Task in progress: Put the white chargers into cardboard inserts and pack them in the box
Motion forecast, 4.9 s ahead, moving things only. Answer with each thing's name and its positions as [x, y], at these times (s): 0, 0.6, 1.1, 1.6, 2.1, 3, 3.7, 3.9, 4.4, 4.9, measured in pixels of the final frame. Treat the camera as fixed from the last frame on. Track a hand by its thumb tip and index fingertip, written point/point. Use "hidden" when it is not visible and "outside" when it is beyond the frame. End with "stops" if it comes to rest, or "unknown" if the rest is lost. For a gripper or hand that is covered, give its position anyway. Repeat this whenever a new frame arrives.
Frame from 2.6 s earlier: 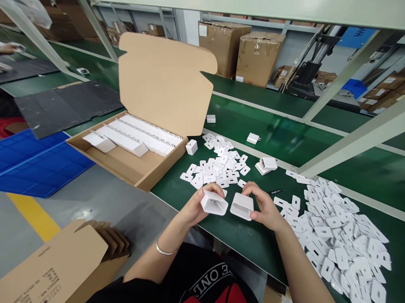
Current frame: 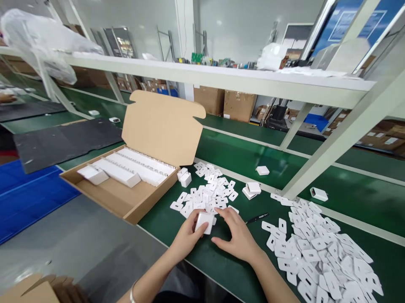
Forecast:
white charger shell: [204, 222] [213, 223] [210, 220] [207, 222] [214, 225] [205, 245] [162, 208] [168, 194] [275, 31] [249, 63]
left hand: [208, 219]/[207, 214] [211, 232]/[210, 219] [211, 233]/[207, 222] [207, 233]/[205, 221] [210, 238]/[208, 228] [198, 252]/[206, 246] [164, 215]/[160, 206] [173, 198]/[162, 185] [259, 48]/[273, 13] unknown
right hand: [214, 236]/[213, 208] [231, 206]/[232, 200] [231, 201]/[240, 197] [236, 202]/[242, 199] [236, 204]/[246, 204] [248, 217]/[249, 216] [241, 225]/[241, 223] [238, 224]/[237, 222] [246, 221]/[242, 222] [249, 221]/[244, 222]

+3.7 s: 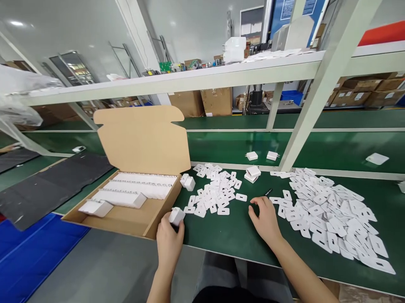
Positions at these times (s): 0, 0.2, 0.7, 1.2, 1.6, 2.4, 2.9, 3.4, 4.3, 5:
white charger shell: [177, 216] [178, 201] [230, 29] [215, 60] [215, 60] [215, 60] [215, 60] hidden hidden hidden
white charger: [96, 149] [96, 149] [96, 149] [96, 149] [96, 149] [210, 154] [242, 186] [244, 191] [252, 198] [249, 201]
white slotted cover plate: hidden hidden hidden hidden hidden hidden hidden [269, 197] [254, 198] [249, 201]
left hand: [180, 220]/[173, 215] [184, 202]/[170, 194] [220, 46]/[223, 13] unknown
right hand: [251, 206]/[251, 205] [249, 206]/[248, 205] [255, 201]/[251, 203] [257, 201]/[253, 203] [265, 196]/[268, 192] [271, 196]/[272, 193] [285, 198]/[281, 193] [269, 186]/[270, 189] [256, 195]/[255, 195] [251, 193]/[247, 199]

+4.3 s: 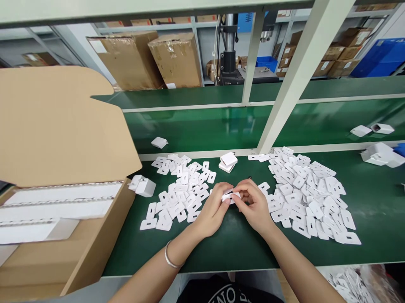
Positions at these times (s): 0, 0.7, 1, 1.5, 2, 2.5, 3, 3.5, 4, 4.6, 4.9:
white charger: [229, 197] [227, 201] [235, 192] [244, 189] [256, 186] [239, 192] [235, 193] [234, 195] [233, 195] [246, 193] [244, 192]
white slotted cover plate: [232, 196] [226, 200] [231, 194] [233, 192] [241, 186] [231, 194] [231, 196] [231, 197] [231, 198] hidden hidden
white charger: [159, 142] [159, 142] [159, 142] [210, 141] [232, 160] stops
white charger: hidden hidden hidden [171, 145] [171, 145] [171, 145] [171, 145] [171, 145] [171, 145] [171, 145] [233, 143]
left hand: [228, 197]/[235, 189] [226, 199]/[230, 192] [207, 167]/[210, 159] [213, 144]/[209, 138] [233, 162]/[227, 151] [230, 190]/[236, 185] [228, 192]/[235, 189] [227, 191]/[234, 191] [227, 191]/[232, 190] [206, 145]/[201, 135] [216, 145]/[214, 137]
right hand: [233, 193]/[233, 193] [228, 190]/[224, 195] [235, 185]/[228, 190] [240, 182]/[231, 190] [250, 178]/[238, 185] [237, 188]/[231, 187] [233, 192]/[230, 188] [236, 189]/[229, 190] [226, 196]/[229, 190] [235, 197]/[236, 191] [236, 194]/[236, 191]

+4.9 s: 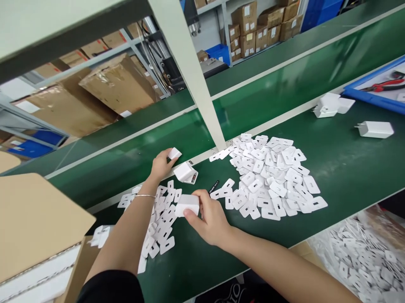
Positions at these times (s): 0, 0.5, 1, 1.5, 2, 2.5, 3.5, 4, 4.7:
white charger: [188, 205] [195, 196] [193, 198] [184, 204] [131, 217] outside hidden hidden hidden
white charger: [174, 154] [178, 169] [177, 164] [177, 164] [177, 164] [177, 164] [178, 163] [165, 182] [158, 213]
black pen: [214, 187] [214, 187] [214, 187] [214, 187] [214, 187] [214, 187] [214, 187] [214, 187] [202, 187]
left hand: [176, 157]/[173, 149] [180, 173]/[181, 163] [182, 204]/[189, 188] [165, 206]/[179, 185] [131, 223]/[127, 216] outside [183, 173]/[169, 157] [162, 180]/[157, 173] [135, 219]/[164, 202]
right hand: [183, 210]/[191, 202] [191, 198]/[196, 195] [189, 201]/[194, 194] [180, 212]/[182, 196] [194, 193]/[198, 175] [196, 193]/[205, 175] [224, 178]/[224, 176] [216, 180]/[221, 177] [208, 196]/[205, 194]

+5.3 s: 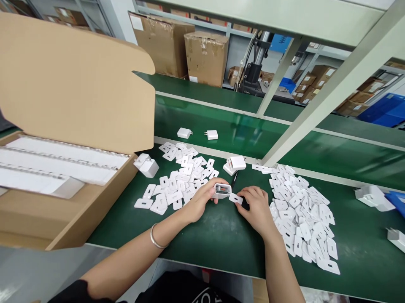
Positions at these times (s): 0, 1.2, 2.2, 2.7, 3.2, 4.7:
white charger: [222, 190] [232, 208] [234, 206] [232, 207] [232, 207] [229, 196]
white slotted cover plate: [235, 199] [236, 209] [237, 207] [235, 207] [235, 206] [228, 198]
white charger: [212, 135] [212, 135] [248, 143] [257, 177] [265, 178] [262, 177]
white charger: [184, 133] [184, 133] [244, 141] [252, 175] [254, 178] [254, 178]
left hand: [216, 185]/[228, 187] [236, 209]/[238, 208] [236, 203]/[239, 206] [235, 200]/[237, 206] [235, 200]/[236, 206] [227, 193]/[235, 192]
right hand: [239, 200]/[237, 197] [252, 145]/[246, 134] [246, 151]/[246, 143] [254, 184]/[251, 172] [257, 181]/[266, 172] [236, 191]/[229, 192]

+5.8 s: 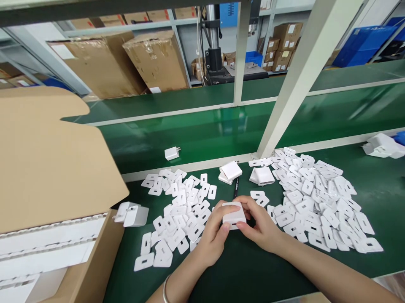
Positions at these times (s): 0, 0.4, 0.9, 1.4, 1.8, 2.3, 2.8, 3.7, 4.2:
white charger: [234, 215] [232, 217] [234, 214] [235, 216] [231, 217] [230, 210] [227, 204] [218, 213] [37, 286]
white slotted cover plate: [234, 221] [233, 224] [234, 218] [235, 218] [232, 220] [231, 211] [228, 204] hidden hidden
white charger: [171, 153] [171, 153] [171, 153] [171, 153] [225, 143] [227, 140] [226, 166] [229, 161] [229, 161]
left hand: [229, 222]/[241, 210] [230, 220]/[242, 212] [232, 216]/[238, 205] [230, 214]/[242, 209] [221, 210]/[236, 204] [222, 202]/[234, 200] [217, 198]/[230, 194] [215, 216]/[210, 193] [40, 290]/[32, 274]
right hand: [235, 220]/[232, 207] [237, 217]/[233, 212] [232, 216]/[231, 207] [233, 212]/[232, 210] [233, 144]/[227, 138] [232, 147]/[223, 137] [236, 171]/[214, 154] [238, 211]/[230, 188] [236, 204]/[234, 191]

